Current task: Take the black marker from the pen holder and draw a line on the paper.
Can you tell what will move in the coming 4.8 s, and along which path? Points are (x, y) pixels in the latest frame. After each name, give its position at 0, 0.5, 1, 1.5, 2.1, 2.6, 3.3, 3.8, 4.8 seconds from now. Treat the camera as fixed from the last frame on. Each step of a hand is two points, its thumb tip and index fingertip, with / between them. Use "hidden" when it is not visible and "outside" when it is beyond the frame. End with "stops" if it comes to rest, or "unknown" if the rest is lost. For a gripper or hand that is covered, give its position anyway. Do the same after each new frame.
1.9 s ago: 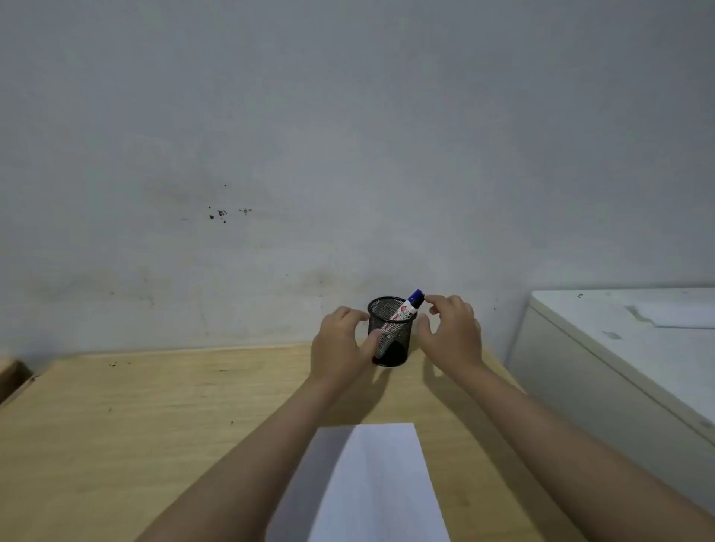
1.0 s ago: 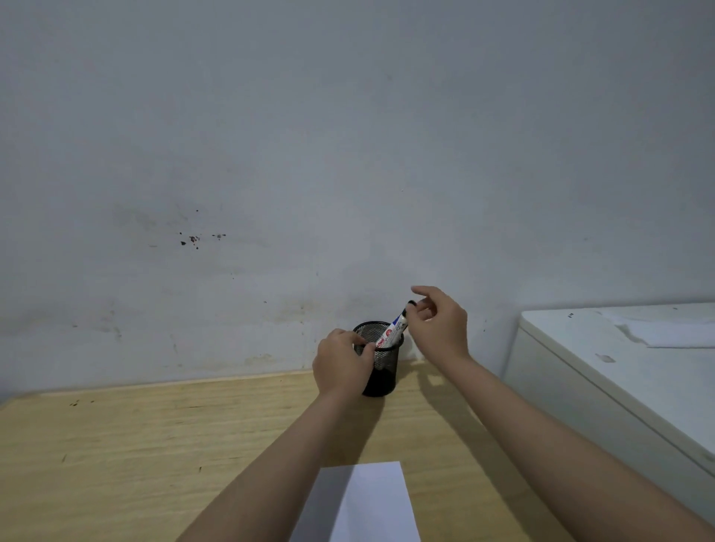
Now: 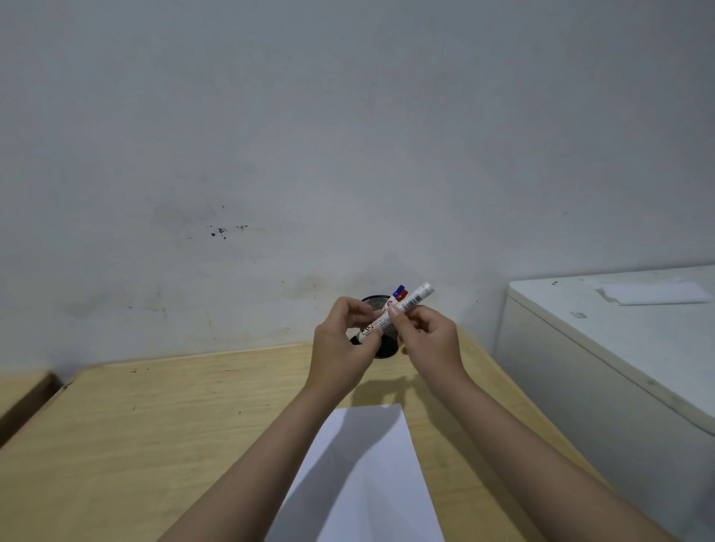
black marker: (392, 314) (398, 316) (422, 317) (397, 345) (324, 384) (324, 396) (321, 397) (325, 395) (397, 374)
black marker cap: (355, 340) (357, 342) (307, 372) (311, 385) (308, 385) (305, 385) (305, 385) (305, 385) (333, 366)
left hand: (378, 329)/(370, 314) (369, 347)/(369, 336) (313, 377)/(319, 363) (315, 401)/(306, 370) (293, 443)/(283, 419) (285, 438)/(283, 418) (285, 438)/(283, 415) (287, 439)/(282, 415) (328, 366)/(329, 364)
right hand: (392, 307)/(390, 319) (377, 310)/(376, 332) (399, 310)/(399, 329) (364, 339)/(370, 352) (293, 377)/(304, 388) (301, 392)/(312, 400) (298, 396)/(309, 403) (303, 395)/(315, 400) (384, 354)/(381, 365)

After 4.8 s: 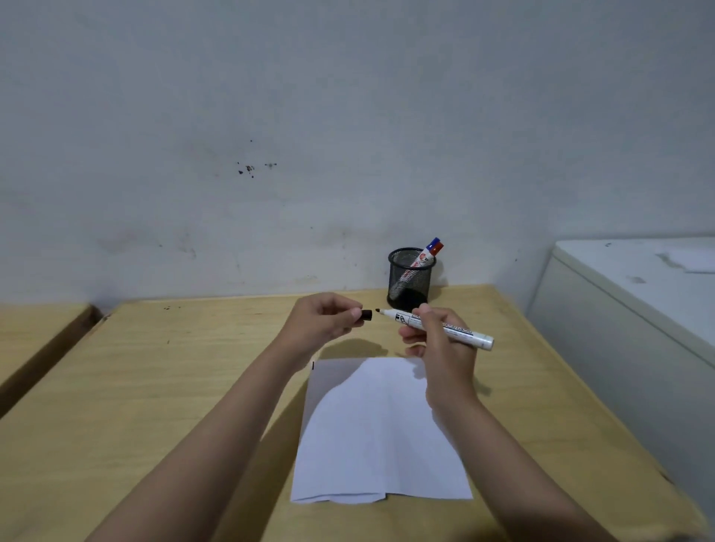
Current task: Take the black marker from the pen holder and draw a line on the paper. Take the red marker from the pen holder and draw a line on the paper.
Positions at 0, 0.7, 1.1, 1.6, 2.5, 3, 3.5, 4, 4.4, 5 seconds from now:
black marker: (436, 327) (460, 328) (405, 316) (462, 240) (417, 268) stops
red marker: (418, 270) (418, 270) (418, 270) (418, 270) (419, 267) (419, 241) (407, 256) (438, 275) (452, 275) (464, 288)
black marker cap: (365, 315) (401, 329) (380, 314) (486, 206) (451, 235) (438, 246) stops
red marker cap: (437, 247) (437, 247) (437, 247) (437, 247) (439, 231) (440, 220) (433, 287) (392, 300) (403, 301) (336, 328)
left hand: (359, 315)/(361, 313) (393, 327)/(397, 327) (378, 306)/(378, 308) (407, 245)/(402, 256) (411, 260)/(399, 261) (410, 261)/(396, 261) (417, 260)/(409, 258) (416, 303)/(408, 283) (403, 306)/(410, 302) (335, 332)/(339, 319)
right hand: (421, 306)/(417, 318) (439, 309)/(445, 331) (407, 320)/(425, 330) (475, 222)/(488, 198) (435, 238)/(442, 249) (444, 211)/(447, 214) (441, 293)/(446, 282) (452, 253)/(448, 276) (427, 265)/(421, 293) (440, 277)/(426, 299)

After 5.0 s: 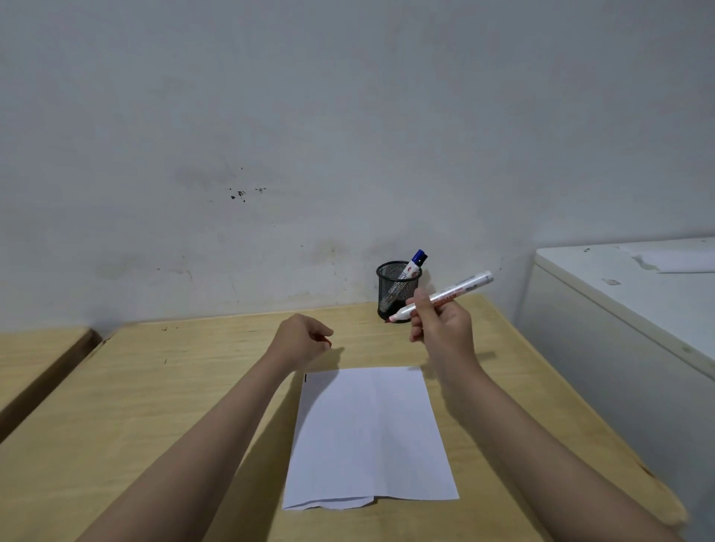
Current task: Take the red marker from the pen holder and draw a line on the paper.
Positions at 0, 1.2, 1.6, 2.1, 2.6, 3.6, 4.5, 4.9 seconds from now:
red marker: (441, 297) (347, 352) (343, 352) (344, 353) (375, 336) (386, 330) (358, 289) (428, 236)
red marker cap: (326, 342) (318, 348) (318, 348) (318, 348) (318, 348) (335, 330) (422, 243) (454, 212)
left hand: (326, 345)/(330, 334) (309, 390)/(307, 374) (308, 389)/(307, 373) (308, 389)/(307, 374) (330, 357)/(337, 334) (330, 329)/(335, 325) (357, 273)/(347, 273) (387, 270)/(380, 264)
right hand: (417, 288)/(406, 309) (322, 349)/(334, 358) (317, 354)/(331, 360) (321, 356)/(330, 360) (365, 316)/(364, 325) (366, 313)/(371, 328) (360, 301)/(368, 285) (443, 227)/(458, 207)

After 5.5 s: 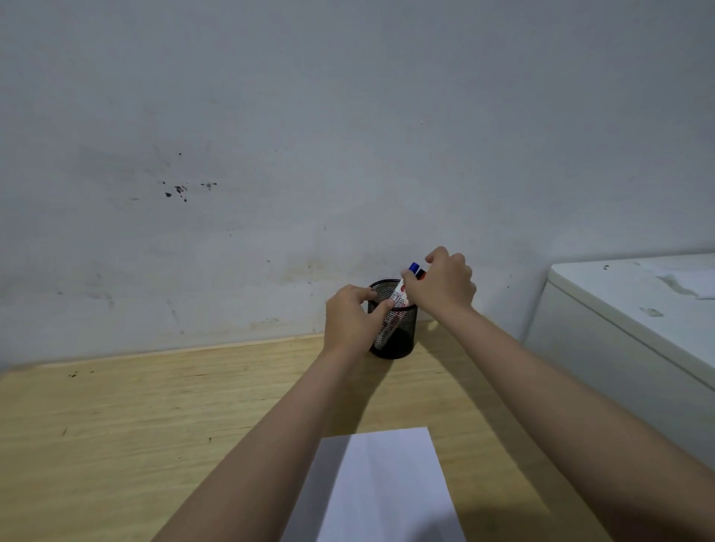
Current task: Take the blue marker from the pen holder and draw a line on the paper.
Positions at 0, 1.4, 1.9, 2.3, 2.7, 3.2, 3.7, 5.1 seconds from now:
blue marker: (397, 296) (376, 351) (399, 376) (462, 388) (427, 393) (355, 398) (335, 421) (358, 418)
blue marker cap: (413, 268) (305, 399) (299, 443) (262, 413) (273, 408) (275, 421) stops
left hand: (391, 298)/(378, 294) (342, 408)/(323, 372) (297, 443)/(311, 461) (264, 413)/(273, 397) (275, 420)/(278, 397) (271, 462)/(260, 431) (279, 487)/(273, 445) (277, 489)/(268, 424)
right hand: (405, 270)/(429, 264) (388, 314)/(384, 337) (348, 367)/(348, 396) (405, 371)/(404, 398) (381, 389)/(382, 412) (304, 402)/(317, 411) (292, 415)/(313, 431) (329, 389)/(335, 411)

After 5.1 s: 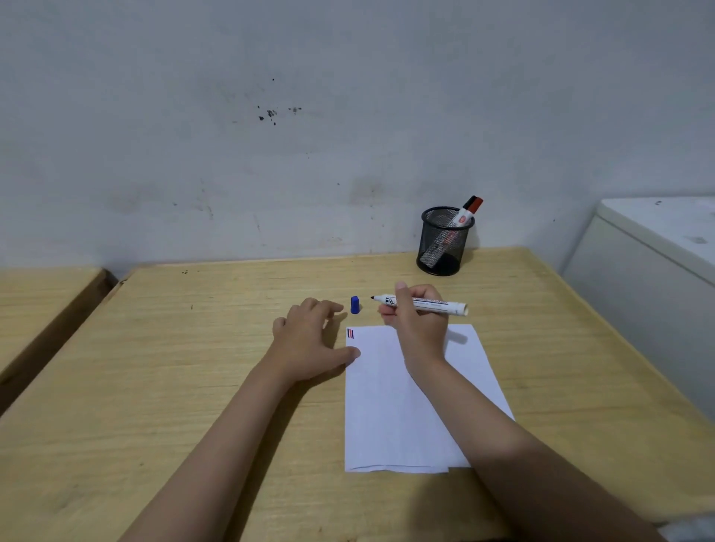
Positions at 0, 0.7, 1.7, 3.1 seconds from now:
blue marker: (421, 304) (456, 278) (450, 260) (476, 201)
blue marker cap: (354, 304) (371, 274) (380, 267) (496, 177)
left hand: (358, 349)/(345, 309) (368, 280)/(371, 272) (376, 267)/(383, 260) (446, 210)/(437, 212)
right hand: (397, 282)/(402, 298) (435, 262)/(434, 271) (420, 236)/(429, 264) (483, 187)/(495, 172)

